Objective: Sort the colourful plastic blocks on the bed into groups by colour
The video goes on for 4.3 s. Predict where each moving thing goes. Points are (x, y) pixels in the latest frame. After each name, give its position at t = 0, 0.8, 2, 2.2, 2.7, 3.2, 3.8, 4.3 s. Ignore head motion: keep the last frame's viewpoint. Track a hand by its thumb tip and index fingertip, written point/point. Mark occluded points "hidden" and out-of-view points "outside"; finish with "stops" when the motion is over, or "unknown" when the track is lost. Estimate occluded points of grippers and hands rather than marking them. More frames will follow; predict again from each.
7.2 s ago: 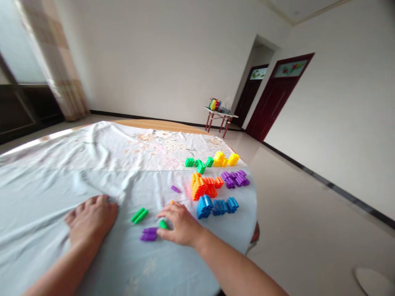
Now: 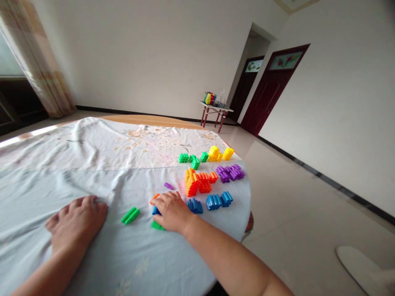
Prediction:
large blue block stack: (158, 210) (187, 205) (188, 205) (187, 204) (190, 204) stops
left hand: (103, 201)/(97, 199) (103, 201)/(97, 199) (187, 209)/(186, 197) (189, 207)/(188, 195) (193, 209)/(191, 196) (182, 212)/(187, 197) (185, 213)/(187, 201) (178, 209)/(178, 197)
right hand: (153, 219)/(150, 204) (188, 211)/(182, 198) (204, 211)/(198, 200) (203, 210)/(195, 197) (200, 213)/(195, 196) (194, 209)/(188, 196) (194, 211)/(187, 199) (208, 205)/(202, 191)

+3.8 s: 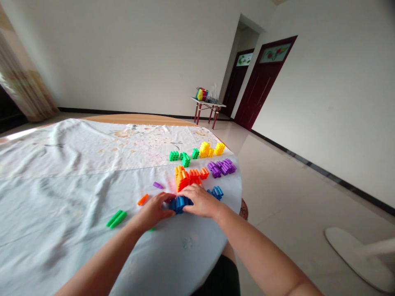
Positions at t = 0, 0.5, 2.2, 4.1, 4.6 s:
green double block: (117, 219) (117, 219) (116, 241) (190, 151) (188, 154)
left hand: (174, 212)/(177, 199) (166, 209)/(167, 196) (76, 206)/(84, 205) unknown
right hand: (184, 209)/(176, 197) (198, 202)/(191, 188) (94, 266)/(113, 233) (192, 154)/(185, 148) (190, 159)/(182, 154)

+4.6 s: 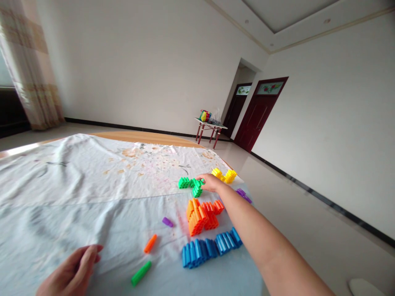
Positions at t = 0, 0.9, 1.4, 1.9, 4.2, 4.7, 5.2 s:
green single block: (141, 273) (141, 273) (136, 291) (140, 287) (200, 172) (186, 178) (185, 179)
orange single block: (151, 243) (150, 245) (133, 279) (131, 272) stops
right hand: (204, 188)/(195, 181) (154, 251)/(141, 243) (137, 289)/(120, 284) outside/(128, 285) (201, 177)/(196, 169) (189, 182)/(182, 174) (188, 178)/(183, 171)

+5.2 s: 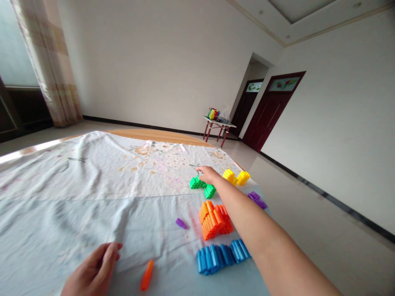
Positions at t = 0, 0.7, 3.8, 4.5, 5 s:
right hand: (201, 178)/(195, 171) (180, 227)/(175, 226) (241, 189)/(241, 187) (244, 183)/(244, 181) (239, 191)/(228, 184)

